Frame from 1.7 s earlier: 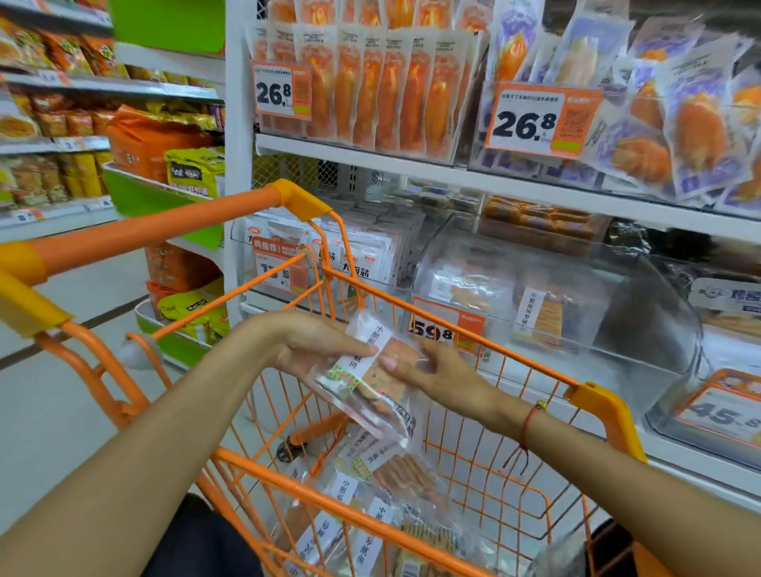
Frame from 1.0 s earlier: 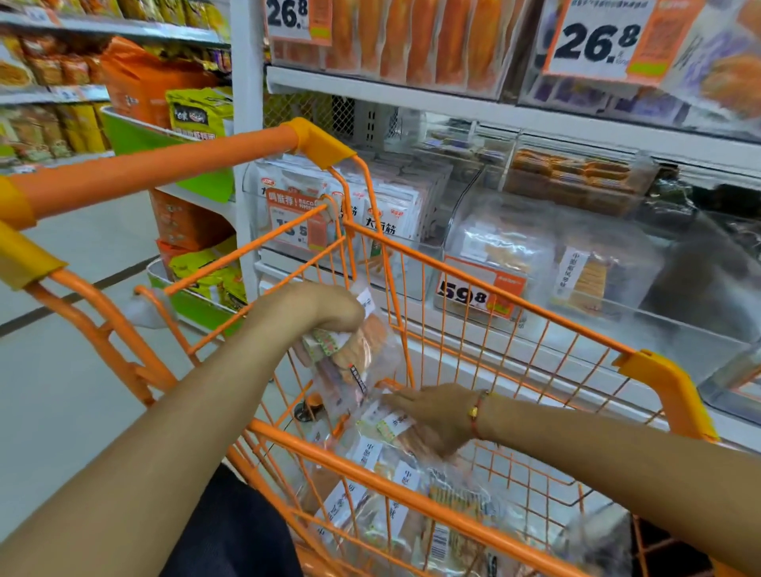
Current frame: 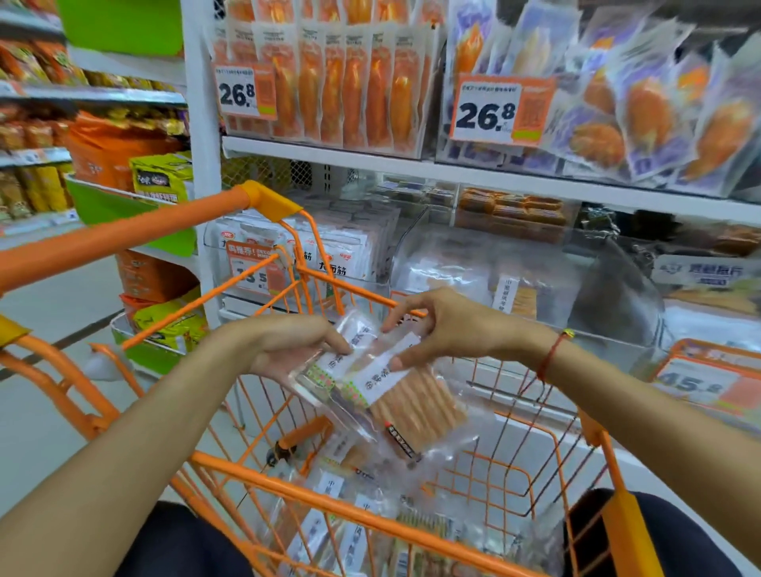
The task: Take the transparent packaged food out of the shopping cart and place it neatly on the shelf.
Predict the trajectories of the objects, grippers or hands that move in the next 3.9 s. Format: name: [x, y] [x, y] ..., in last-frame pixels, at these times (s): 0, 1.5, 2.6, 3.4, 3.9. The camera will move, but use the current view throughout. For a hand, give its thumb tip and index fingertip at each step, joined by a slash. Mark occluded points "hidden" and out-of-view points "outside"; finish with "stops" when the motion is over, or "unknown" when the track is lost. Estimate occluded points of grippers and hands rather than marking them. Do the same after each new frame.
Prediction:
clear snack packet with white label: [339, 363] [496, 270] [526, 308] [527, 310] hidden
clear snack packet with white label: [407, 402] [510, 261] [531, 309] stops
left hand: [347, 350]/[355, 356] [478, 281]/[501, 266] [513, 303]/[496, 273] [498, 292]/[513, 254] [504, 274]/[518, 243]
right hand: [393, 366]/[386, 338] [526, 278]/[514, 269] [552, 320]/[581, 295] [545, 320]/[563, 280] [563, 284]/[573, 257]

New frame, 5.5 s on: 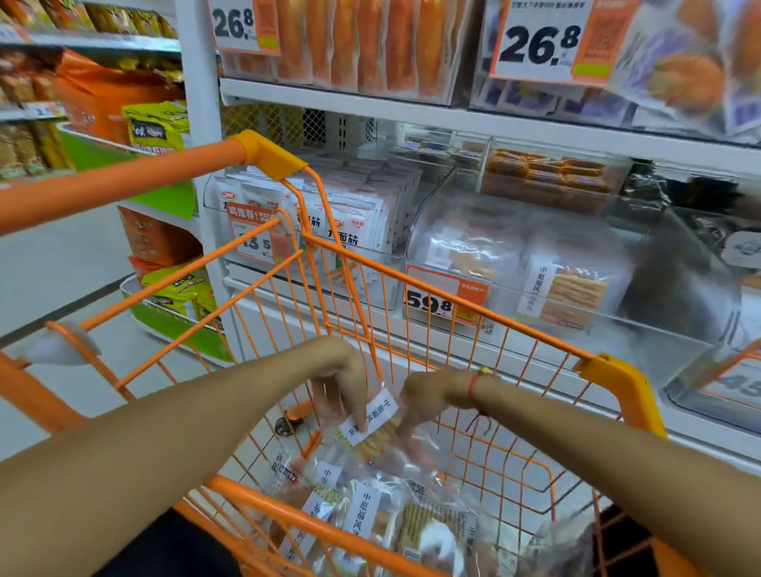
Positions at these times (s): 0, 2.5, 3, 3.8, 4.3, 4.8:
clear snack packet with white label: [375, 431] [375, 338] [309, 316] [315, 328] [319, 346] [365, 357]
clear snack packet with white label: [369, 523] [369, 523] [369, 523] [368, 483] [388, 355] [376, 339]
left hand: [366, 430]/[342, 426] [376, 325]/[374, 314] [320, 306]/[302, 269] [318, 304]/[315, 304] [337, 328]/[351, 338] [358, 324]/[368, 335]
right hand: [396, 430]/[401, 414] [418, 319]/[420, 279] [365, 377]/[368, 363] [392, 470]/[400, 461] [365, 299]/[368, 284] [341, 291]/[341, 273]

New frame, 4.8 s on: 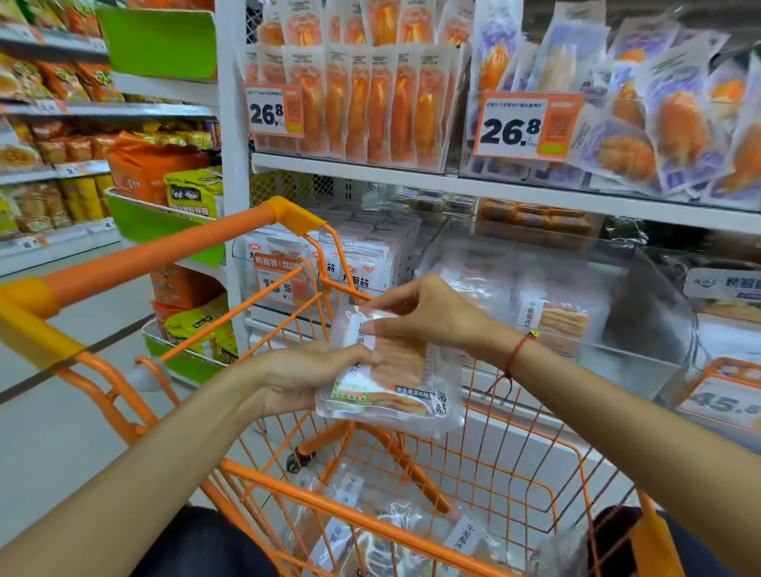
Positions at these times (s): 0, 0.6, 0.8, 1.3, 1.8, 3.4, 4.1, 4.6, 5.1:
clear snack packet with white label: [383, 383] [548, 296] [589, 278] [560, 319] [551, 325] hidden hidden hidden hidden
clear snack packet with white label: [392, 366] [561, 283] [599, 273] [564, 317] [554, 329] [549, 339] [549, 339] [549, 339] hidden
clear snack packet with white label: hidden hidden hidden hidden hidden [362, 486] [344, 375] [336, 374] [423, 354]
clear snack packet with white label: hidden hidden hidden hidden hidden [385, 536] [364, 510] [402, 454] [440, 345]
left hand: [376, 355]/[383, 365] [552, 283]/[545, 284] [582, 280]/[564, 248] [546, 328]/[545, 283] [537, 328]/[532, 290] [375, 454]/[365, 453] [330, 368]/[326, 364] [333, 356]/[337, 344] [421, 275]/[426, 300]
right hand: [362, 327]/[361, 313] [570, 287]/[555, 264] [606, 284]/[660, 223] [572, 331]/[601, 305] [568, 324]/[566, 295] [399, 468]/[398, 477] [393, 542]/[409, 500] [425, 427]/[402, 424] [472, 347]/[458, 313]

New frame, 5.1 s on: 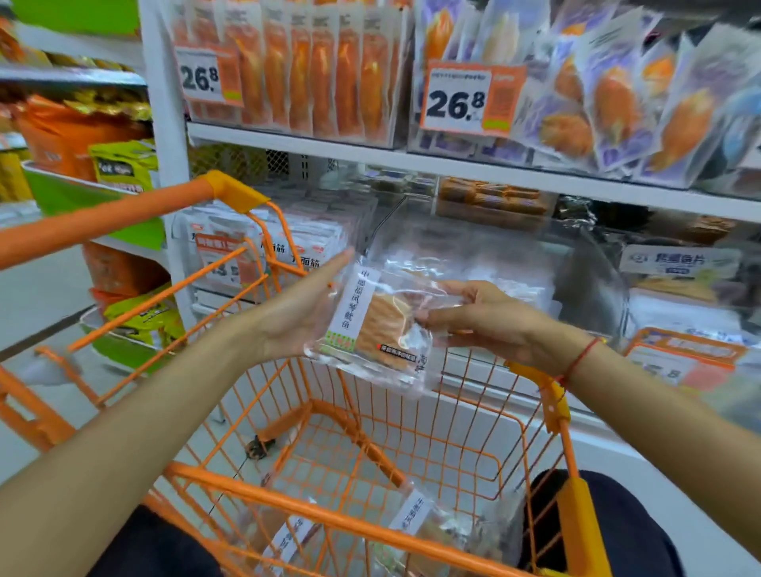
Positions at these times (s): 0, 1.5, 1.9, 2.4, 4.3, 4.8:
clear snack packet with white label: [369, 333] [508, 302] [507, 308] [499, 318] hidden hidden
clear snack packet with white label: [383, 324] [513, 305] [512, 310] [500, 324] stops
clear snack packet with white label: [419, 526] hidden hidden hidden hidden [386, 471]
left hand: [362, 252]/[374, 278] [499, 296]/[490, 274] [495, 288]/[503, 284] [489, 303]/[495, 292] unknown
right hand: [417, 324]/[406, 292] [538, 315]/[546, 307] [539, 301]/[521, 296] [530, 321]/[518, 311] unknown

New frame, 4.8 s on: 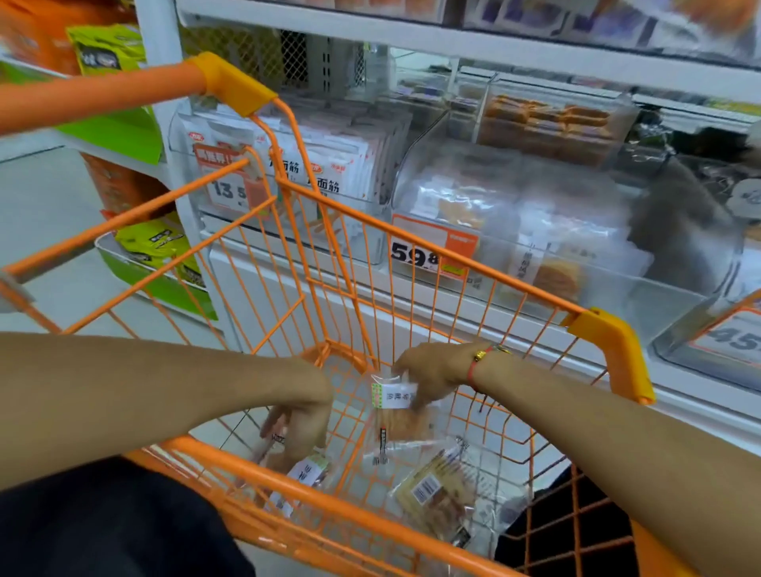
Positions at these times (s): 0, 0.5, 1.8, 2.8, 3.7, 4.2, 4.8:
clear snack packet with white label: hidden [327, 367] [378, 240] [439, 171] [471, 142] [460, 174] [459, 199]
clear snack packet with white label: [402, 419] [399, 439] [429, 250] [447, 181] [467, 149] [458, 182] [455, 208]
right hand: [406, 406]/[392, 370] [397, 413]/[391, 388] [441, 221]/[455, 153] [468, 179]/[475, 166] [504, 160]/[502, 179] [483, 195]/[493, 181] [476, 231]/[505, 231]

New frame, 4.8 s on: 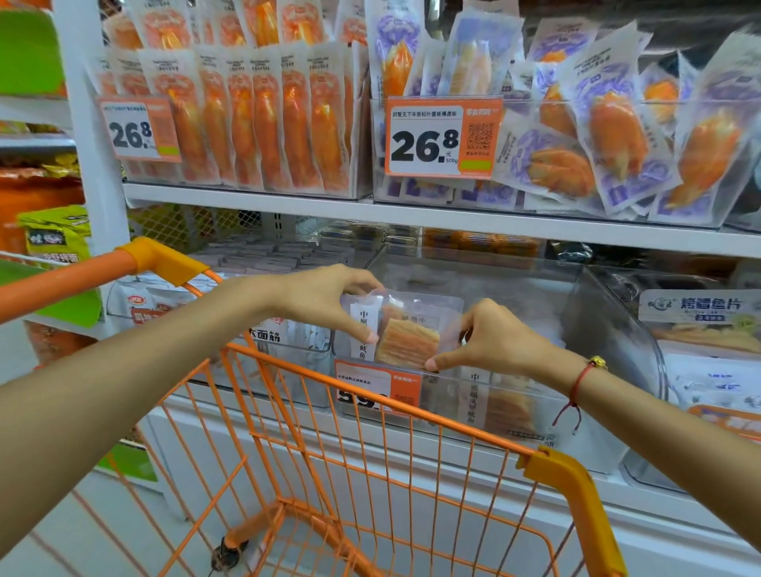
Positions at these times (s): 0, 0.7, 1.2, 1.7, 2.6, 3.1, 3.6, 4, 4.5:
orange shopping cart: [297, 470] [297, 470] [297, 470] [297, 470] [297, 470] [297, 470] [297, 470] [297, 470] [74, 508]
clear snack packet with white label: [398, 335] [395, 348] [395, 350] [391, 358] hidden hidden hidden hidden hidden
clear snack packet with white label: [402, 335] [399, 350] [399, 353] [394, 362] stops
clear snack packet with white label: hidden hidden hidden hidden outside outside outside [308, 574] [334, 354]
left hand: [378, 335]/[384, 291] [385, 350]/[389, 327] [373, 334]/[384, 324] [371, 353]/[386, 347] [372, 358]/[380, 356] unknown
right hand: [420, 366]/[450, 359] [415, 365]/[452, 342] [420, 333]/[396, 329] [418, 363]/[401, 356] [486, 381]/[459, 381] unknown

